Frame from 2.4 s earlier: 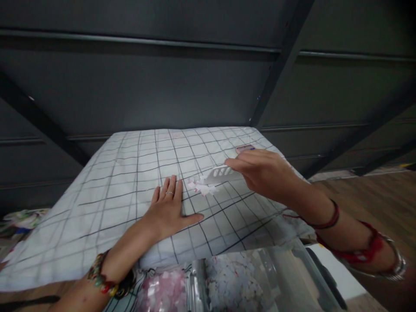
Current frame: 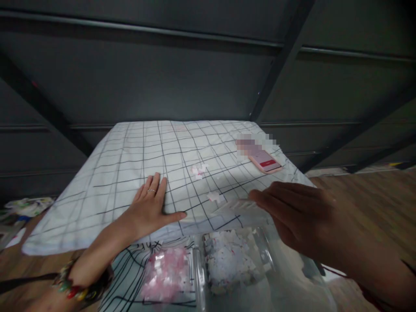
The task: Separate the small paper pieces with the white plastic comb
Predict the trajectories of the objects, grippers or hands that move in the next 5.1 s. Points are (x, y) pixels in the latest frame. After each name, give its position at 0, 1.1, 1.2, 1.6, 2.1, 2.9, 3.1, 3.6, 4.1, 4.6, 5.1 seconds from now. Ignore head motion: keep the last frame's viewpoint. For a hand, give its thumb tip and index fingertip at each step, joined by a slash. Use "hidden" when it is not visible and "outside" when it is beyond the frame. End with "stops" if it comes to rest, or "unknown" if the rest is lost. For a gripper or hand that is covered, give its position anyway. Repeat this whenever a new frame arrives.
white plastic comb: (239, 208) (230, 196) (240, 181) (232, 192) (256, 218) (237, 172) (236, 172) (253, 205) (250, 165) (229, 160) (222, 159)
left hand: (183, 213)/(162, 179) (170, 213)/(152, 181) (185, 207)/(166, 176) (202, 209)/(183, 176) (206, 219)/(187, 182) (203, 204)/(182, 177) (201, 206)/(179, 178) (210, 218)/(187, 185) (205, 202)/(183, 175) (201, 199)/(180, 175) (200, 199)/(179, 174)
right hand: (276, 205)/(249, 202) (258, 194)/(238, 186) (263, 175)/(246, 171) (259, 175)/(242, 179) (293, 201)/(270, 207) (256, 162)/(244, 163) (259, 166)/(246, 169) (290, 193)/(265, 196) (269, 156)/(255, 157) (246, 149)/(233, 154) (239, 148)/(227, 154)

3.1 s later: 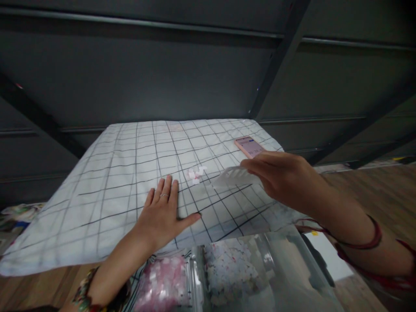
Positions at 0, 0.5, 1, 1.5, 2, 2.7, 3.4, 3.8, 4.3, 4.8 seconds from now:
white plastic comb: (235, 177) (255, 216) (251, 169) (227, 163) (219, 161) (235, 170) (266, 228) (230, 179) (267, 244) (223, 170)
left hand: (198, 213)/(175, 182) (207, 227)/(183, 189) (202, 209)/(178, 179) (198, 205)/(175, 179) (197, 205)/(175, 178) (201, 205)/(177, 178) (206, 232)/(185, 192) (198, 205)/(175, 179) (209, 234)/(189, 193) (198, 203)/(174, 176)
right hand: (261, 170)/(245, 174) (298, 203)/(268, 206) (271, 158)/(255, 160) (245, 150)/(232, 157) (237, 150)/(225, 156) (259, 157)/(239, 162) (314, 226)/(284, 226) (254, 167)/(237, 170) (315, 247)/(292, 250) (248, 160)/(230, 163)

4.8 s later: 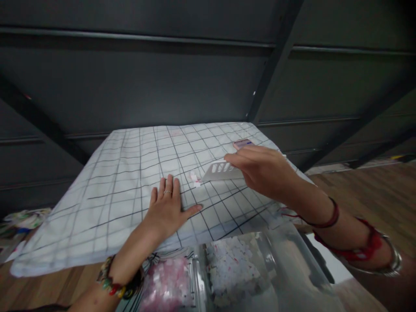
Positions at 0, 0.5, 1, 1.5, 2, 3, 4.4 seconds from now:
white plastic comb: (222, 172) (212, 177) (206, 192) (258, 223) (211, 174) (220, 204) (256, 230)
pile of small paper pieces: (196, 179) (192, 183) (192, 190) (194, 179) (192, 180) (208, 213) (200, 180)
left hand: (199, 204)/(175, 179) (196, 209)/(172, 182) (195, 219)/(170, 187) (213, 233)/(190, 194) (197, 214)/(172, 186) (203, 224)/(179, 189) (206, 229)/(183, 193)
right hand: (245, 162)/(229, 165) (231, 167)/(218, 174) (228, 178)/(212, 183) (289, 200)/(265, 207) (230, 162)/(217, 168) (254, 191)/(232, 194) (287, 212)/(262, 216)

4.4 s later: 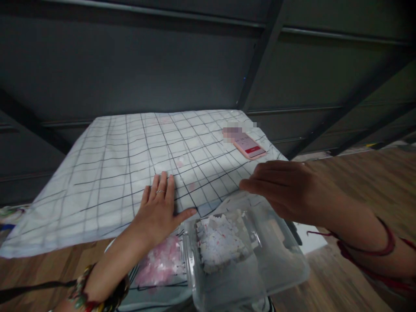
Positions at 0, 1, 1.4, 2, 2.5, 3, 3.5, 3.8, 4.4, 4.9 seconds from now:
white plastic comb: (233, 200) (194, 148) (200, 151) (200, 154) (207, 162) (226, 166) (227, 166) (219, 158) (214, 157) (213, 163)
pile of small paper pieces: (193, 187) (193, 187) (193, 187) (191, 165) (194, 173) (208, 177) (209, 177) (207, 171) (201, 170) (199, 173)
left hand: (194, 209)/(172, 178) (189, 187)/(164, 166) (191, 191)/(167, 167) (188, 192)/(165, 169) (189, 192)/(165, 169) (190, 192)/(167, 169) (188, 192)/(167, 168) (189, 192)/(167, 169) (186, 192)/(166, 168) (185, 191)/(164, 168)
right hand: (259, 183)/(239, 188) (206, 138)/(197, 144) (216, 140)/(204, 145) (214, 143)/(204, 150) (228, 150)/(216, 159) (250, 155)/(235, 160) (250, 154)/(234, 158) (242, 149)/(228, 155) (230, 144)/(218, 152) (224, 154)/(228, 162)

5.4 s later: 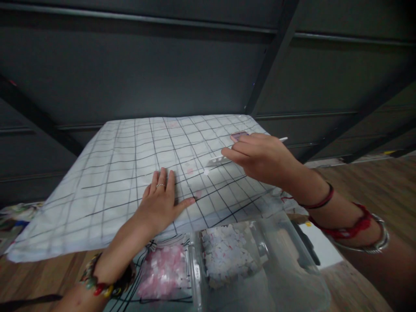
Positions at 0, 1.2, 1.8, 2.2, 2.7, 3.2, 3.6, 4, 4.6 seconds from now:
white plastic comb: (220, 162) (222, 166) (225, 173) (222, 182) (243, 205) (254, 217) (199, 149) (209, 173) (179, 201)
pile of small paper pieces: (206, 172) (203, 178) (202, 184) (200, 191) (214, 218) hidden hidden hidden hidden
right hand: (240, 151)/(230, 158) (245, 157)/(229, 162) (247, 163)/(236, 168) (250, 170)/(233, 174) (267, 180)/(252, 187) (291, 201)/(269, 206) (216, 142)/(204, 145) (231, 160)/(216, 164) (207, 196)/(192, 197)

